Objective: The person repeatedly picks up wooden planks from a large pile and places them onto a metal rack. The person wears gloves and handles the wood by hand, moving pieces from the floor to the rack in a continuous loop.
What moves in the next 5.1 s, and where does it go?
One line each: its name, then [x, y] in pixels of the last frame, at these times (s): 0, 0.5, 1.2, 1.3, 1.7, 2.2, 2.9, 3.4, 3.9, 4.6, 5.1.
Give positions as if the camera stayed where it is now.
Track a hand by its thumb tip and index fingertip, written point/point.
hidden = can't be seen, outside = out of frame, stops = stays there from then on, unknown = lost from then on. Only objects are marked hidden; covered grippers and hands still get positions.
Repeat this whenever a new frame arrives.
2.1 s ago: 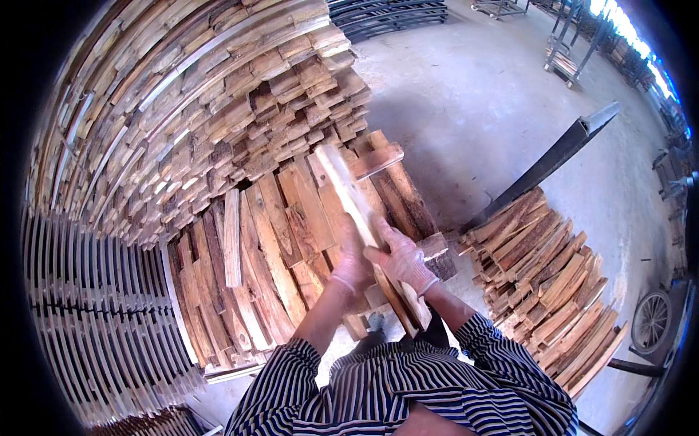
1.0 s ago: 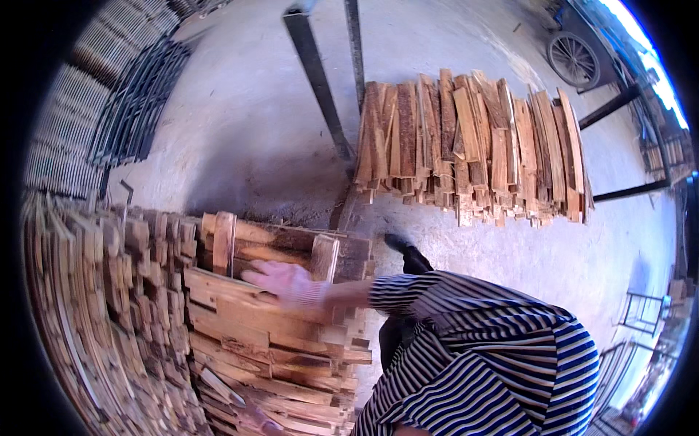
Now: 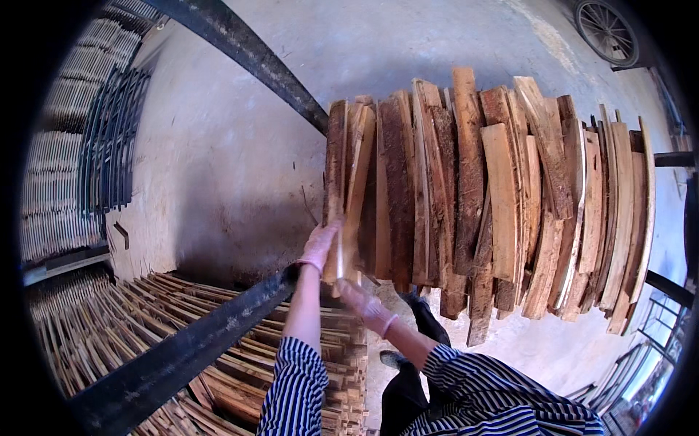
bunch of wide bark-edged planks: [347, 194] [368, 224] [238, 391] [217, 423] outside outside [278, 435] [249, 430] [249, 400] [243, 392] [238, 388]
left hand: [339, 218]/[340, 222] [375, 257]/[369, 258] outside/[269, 405] outside/[227, 429] outside outside outside outside/[231, 427] [275, 429]/[246, 423] [277, 430]/[249, 423] [268, 429]/[244, 422]
right hand: [335, 289]/[337, 288] [391, 272]/[390, 278] outside/[296, 426] outside outside [242, 411]/[229, 395] [240, 420]/[220, 400] outside/[226, 434] [233, 414]/[217, 392] [244, 417]/[225, 399] outside/[236, 420]

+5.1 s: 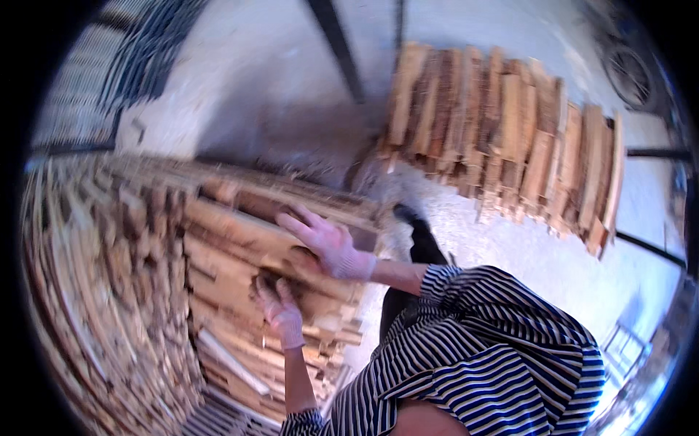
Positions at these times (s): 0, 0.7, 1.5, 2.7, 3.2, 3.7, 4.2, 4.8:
bunch of dark bark-covered planks: hidden [442, 104] [439, 108] [297, 210] [277, 214] [273, 219] [276, 231] [276, 231]
left hand: [287, 277]/[258, 271] [435, 138]/[409, 132] [416, 135]/[419, 132] [288, 235]/[255, 232] [300, 253]/[264, 261] [307, 253]/[269, 261] [264, 254]/[232, 259] [267, 282]/[248, 270]
right hand: [299, 253]/[285, 217] [437, 181]/[435, 179] [460, 126]/[449, 136] [319, 234]/[304, 192] [256, 209]/[257, 179] [256, 212]/[260, 186] [292, 132]/[296, 122] [338, 164]/[343, 161]

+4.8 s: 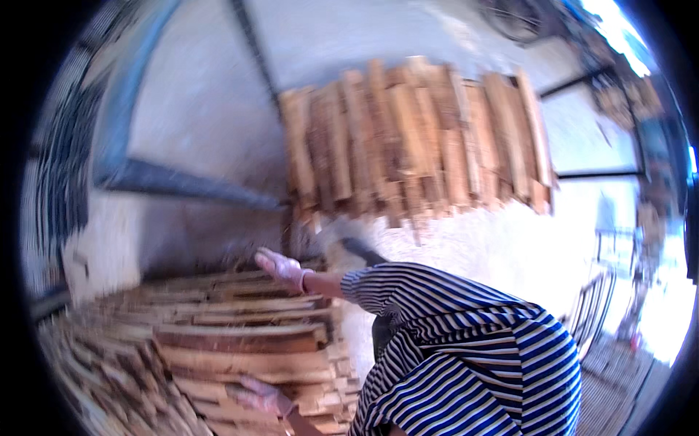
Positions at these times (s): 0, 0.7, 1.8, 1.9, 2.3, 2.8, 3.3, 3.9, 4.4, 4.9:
flat light orange plank: [535, 125] [535, 125] [509, 129] [509, 127] [470, 125] [462, 116] stops
bunch of long reddish planks: hidden [534, 151] [545, 154] [536, 156] [528, 153] [534, 191] [499, 163] [460, 197] [407, 318] outside
left hand: [250, 382]/[230, 378] [258, 331]/[240, 333] [516, 158]/[506, 147] [514, 161]/[503, 149] [504, 181]/[483, 162] [534, 182]/[530, 191] [504, 172]/[503, 170] [470, 198]/[468, 194] [441, 319]/[412, 305] outside
right hand: [258, 259]/[262, 250] [477, 242]/[482, 240] [543, 206]/[549, 194] [528, 212]/[536, 200] [517, 215]/[530, 197] [520, 261]/[530, 239] [520, 163]/[528, 155] [532, 162]/[525, 158] [472, 324]/[463, 297] outside

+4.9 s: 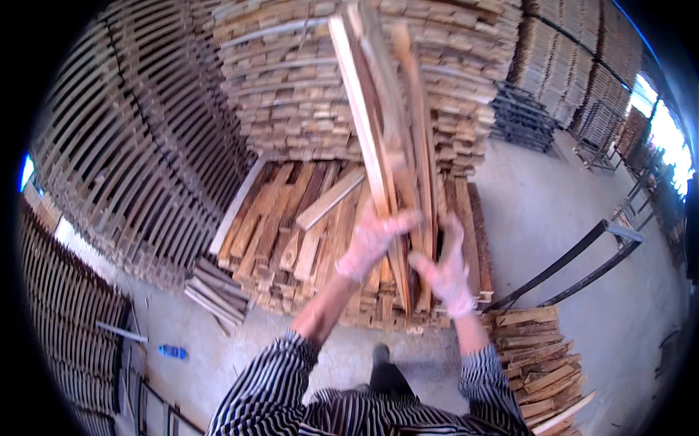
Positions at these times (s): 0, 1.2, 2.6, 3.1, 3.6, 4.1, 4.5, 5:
flat light orange plank: [564, 414] [564, 414] [564, 414] [564, 414] [564, 420] outside stops
bunch of long reddish planks: [393, 163] [342, 261] stops
bunch of narrow wooden planks: hidden hidden hidden hidden [549, 415] [555, 413] [549, 413] outside
left hand: [419, 218]/[407, 187] [257, 274]/[259, 246] [325, 205]/[325, 188] [478, 352]/[484, 338] [511, 419]/[514, 408] [514, 430]/[522, 417] [518, 433]/[526, 419] [516, 415]/[530, 395]
right hand: [408, 260]/[444, 218] [441, 274]/[432, 251] [426, 267]/[432, 248] [503, 416]/[518, 426] [530, 434]/outside [536, 433]/outside [548, 410]/[536, 415] outside

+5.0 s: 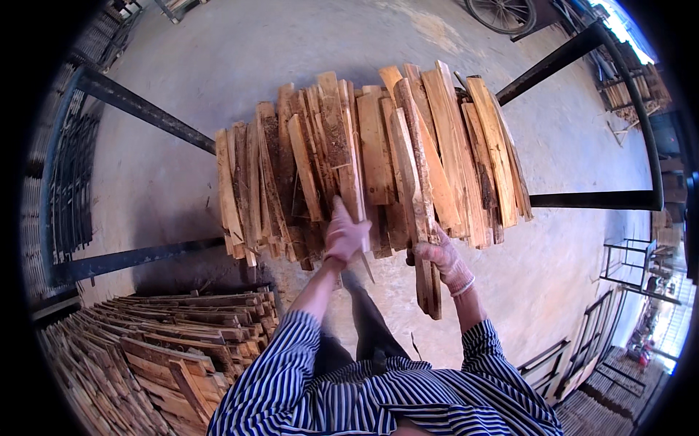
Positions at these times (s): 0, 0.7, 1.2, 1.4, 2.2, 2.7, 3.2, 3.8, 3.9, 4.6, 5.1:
bunch of narrow wooden planks: [417, 196] [343, 221] [180, 401] outside outside outside outside outside stops
bunch of rough brown planks: hidden hidden hidden hidden hidden hidden hidden hidden hidden [335, 165] [330, 210]
left hand: [365, 224]/[335, 198] [353, 303]/[317, 268] [183, 428]/[179, 402] outside outside outside outside outside outside [220, 408]/[207, 391] [269, 320]/[275, 303]
right hand: [424, 252]/[420, 223] [366, 274]/[351, 273] [227, 422]/[194, 403] outside outside outside outside outside [262, 435]/[253, 427] [320, 231]/[354, 213] [375, 260]/[363, 257]

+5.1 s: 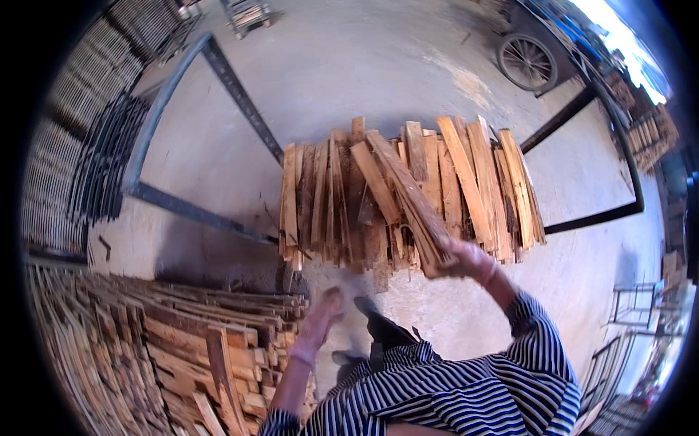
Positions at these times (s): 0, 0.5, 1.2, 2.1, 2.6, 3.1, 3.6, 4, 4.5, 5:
bunch of narrow wooden planks: [184, 435] [184, 435] [184, 435] outside outside outside stops
bunch of rough brown planks: [413, 205] [265, 346] outside [165, 382] [166, 376] [165, 392] stops
pair of smooth pale planks: outside outside outside outside outside outside outside [186, 405] outside outside
left hand: [334, 301]/[336, 291] [270, 317]/[291, 292] outside outside outside outside outside outside outside outside
right hand: [437, 245]/[423, 250] [344, 343]/[320, 306] outside/[166, 416] [174, 364]/[158, 365] [171, 352]/[158, 357] [176, 374]/[160, 375] [224, 421]/[217, 422] [173, 356]/[159, 357] outside outside

